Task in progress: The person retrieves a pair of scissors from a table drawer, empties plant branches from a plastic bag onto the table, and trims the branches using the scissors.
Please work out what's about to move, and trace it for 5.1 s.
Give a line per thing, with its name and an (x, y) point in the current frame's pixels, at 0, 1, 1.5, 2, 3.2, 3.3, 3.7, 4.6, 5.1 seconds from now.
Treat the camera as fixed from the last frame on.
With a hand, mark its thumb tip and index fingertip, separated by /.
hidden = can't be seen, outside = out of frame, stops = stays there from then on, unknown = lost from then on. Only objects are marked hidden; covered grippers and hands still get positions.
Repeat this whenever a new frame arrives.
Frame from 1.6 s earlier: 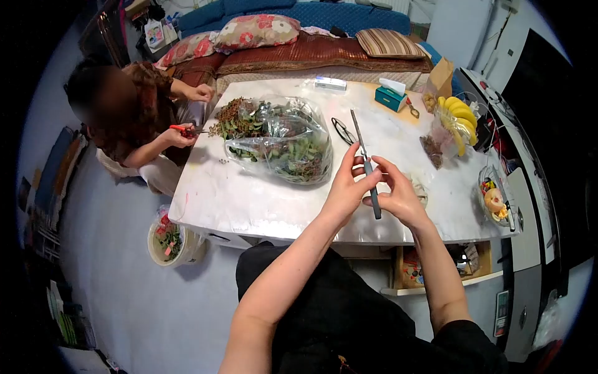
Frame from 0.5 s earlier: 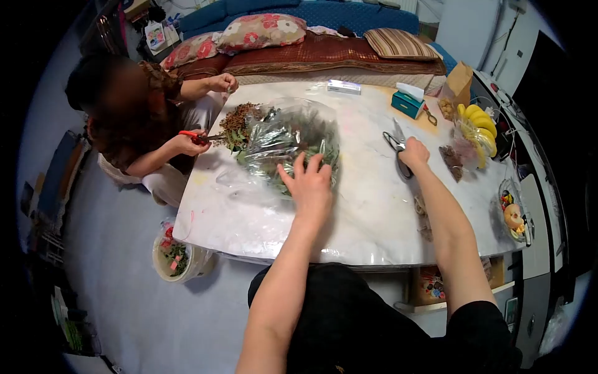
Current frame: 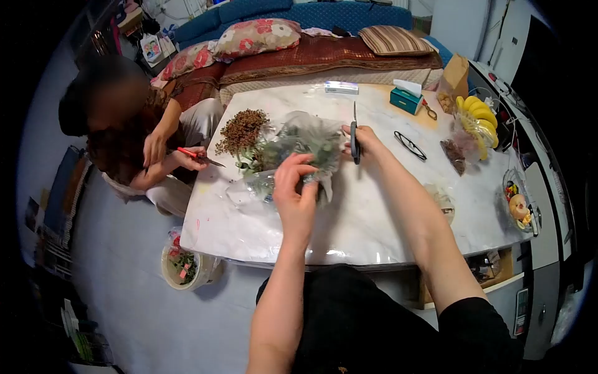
large gray-handled scissors: (355, 134) (316, 25) (338, 11) hidden (443, 76) (444, 85) (455, 121) (505, 158) (451, 182)
clear plastic bag: (292, 157) (278, 131) (268, 96) (257, 81) (336, 97) (340, 105) (411, 156) (442, 185) (442, 185)
pile of leafy branches with red berries: (294, 152) (289, 168) (295, 170) (294, 171) stops
left hand: (313, 182)/(314, 173) (212, 148)/(211, 139) (227, 143)/(186, 121) (184, 117)/(186, 118) (250, 48)/(253, 35) (273, 52)/(281, 40) (381, 161)/(384, 120) (279, 175)/(279, 170) (247, 179)/(253, 179)
right hand: (343, 127)/(348, 136) (306, 11)/(303, 16) outside outside (438, 82)/(439, 73) (436, 93)/(434, 74) (457, 136)/(454, 114) (508, 147)/(495, 149) (453, 185)/(437, 177)

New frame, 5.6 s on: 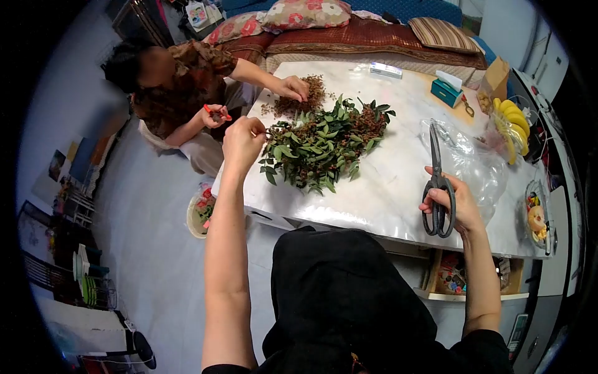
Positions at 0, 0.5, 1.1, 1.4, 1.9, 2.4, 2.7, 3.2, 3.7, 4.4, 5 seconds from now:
large gray-handled scissors: (437, 178) (432, 185) (424, 190) (408, 197) (395, 144) (407, 162) (426, 164) (408, 197) (427, 192) (433, 153) (401, 139)
leafy branch with berry clusters: hidden hidden (356, 156) (352, 170) (360, 152) (378, 154) (371, 168) (359, 189) (370, 163) (381, 140) (363, 137)
left hand: (260, 134)/(261, 132) (285, 128)/(283, 125) (340, 146)/(338, 140) (343, 165)/(342, 161) (342, 146)/(340, 144) (356, 142)/(356, 140) (365, 168)/(367, 162) (342, 181)/(342, 180) (359, 153)/(356, 151) (349, 131)/(354, 130) (347, 132)/(347, 123)
right hand: (431, 190)/(428, 172) (426, 202)/(423, 178) (418, 205)/(417, 187) (403, 216)/(405, 195) (380, 158)/(397, 136) (396, 173)/(402, 157) (413, 171)/(425, 155) (399, 212)/(407, 190) (413, 205)/(425, 181) (420, 162)/(432, 145) (388, 152)/(395, 132)

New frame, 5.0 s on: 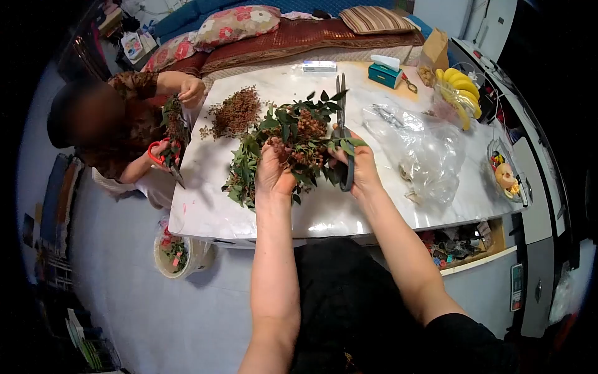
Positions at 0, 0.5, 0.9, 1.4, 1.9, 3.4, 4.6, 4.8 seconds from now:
large gray-handled scissors: (342, 133) (382, 127) (390, 123) (342, 147) (319, 139) (348, 145) (357, 184) (359, 195)
leafy branch with berry clusters: (301, 140) (292, 152) (295, 144) (293, 153) (296, 149) (319, 159) (313, 164) (314, 163)
small leafy sprig with berries: hidden (341, 148) hidden hidden hidden hidden (366, 156) (366, 156)
left hand: (283, 139)/(281, 130) (264, 136)/(267, 125) (275, 136)/(273, 134) (270, 136)/(272, 129) (282, 141)/(277, 130) (302, 144)/(301, 141) (296, 152)/(293, 149) (296, 150)/(294, 147)
right hand: (330, 149)/(334, 127) (370, 141)/(379, 120) (388, 133)/(395, 120) (339, 163)/(337, 139) (319, 155)/(323, 129) (342, 167)/(346, 140) (368, 200)/(365, 175) (362, 202)/(356, 194)

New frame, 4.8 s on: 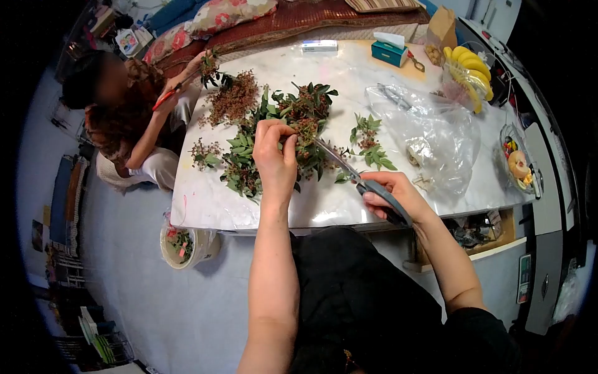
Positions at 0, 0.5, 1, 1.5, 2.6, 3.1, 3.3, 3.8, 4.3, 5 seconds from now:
large gray-handled scissors: (362, 183) (367, 181) (371, 202) (371, 202) (389, 192) (380, 169) (380, 169) (379, 170) (381, 172) (389, 171)
leafy branch with berry clusters: (311, 150) (321, 146) (331, 160) (331, 160) (327, 150) (332, 149) stops
left hand: (292, 137)/(289, 133) (310, 141)/(308, 137) (314, 163)/(313, 157) (318, 170)/(318, 162) (312, 147)/(309, 143) (319, 149)/(318, 145) (320, 150)/(319, 146) (324, 150)/(325, 149) (324, 147)/(326, 145) (316, 142)/(318, 140)
right hand: (364, 192)/(358, 182) (366, 194)/(360, 187) (369, 213)/(364, 202) (370, 212)/(367, 199) (399, 206)/(395, 184) (395, 186)/(391, 162) (396, 184)/(390, 162) (392, 188)/(389, 163) (391, 186)/(387, 165) (387, 185)/(383, 174)

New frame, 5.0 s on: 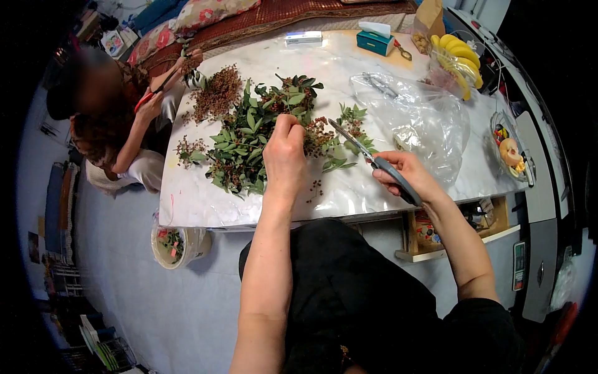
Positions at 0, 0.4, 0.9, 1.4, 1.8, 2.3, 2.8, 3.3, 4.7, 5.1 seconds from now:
large gray-handled scissors: (376, 161) (370, 169) (361, 165) (362, 162) (359, 165) (354, 162) (355, 163) (353, 164) (366, 163) (364, 160)
right hand: (374, 175)/(370, 164) (376, 182)/(369, 165) (372, 178)/(369, 160) (375, 177)/(372, 155) (373, 180)/(369, 157) (364, 180)/(363, 158) (363, 181)/(364, 158) (363, 182)/(363, 160) (366, 174)/(365, 160) (373, 171)/(369, 155)

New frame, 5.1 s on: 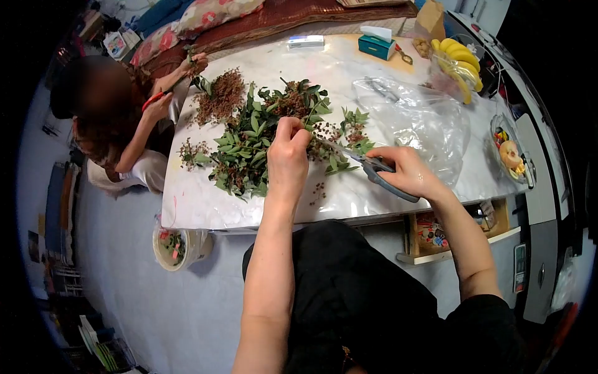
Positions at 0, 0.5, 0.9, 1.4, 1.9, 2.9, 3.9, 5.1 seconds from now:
large gray-handled scissors: (366, 163) (369, 162) (369, 162) (370, 163) (379, 161) (371, 163) (373, 159) (371, 142)
right hand: (375, 174)/(371, 158) (379, 174)/(374, 159) (378, 175)/(374, 160) (377, 176)/(373, 160) (380, 176)/(376, 162) (384, 177)/(378, 158) (388, 172)/(383, 153) (391, 153)/(384, 135)

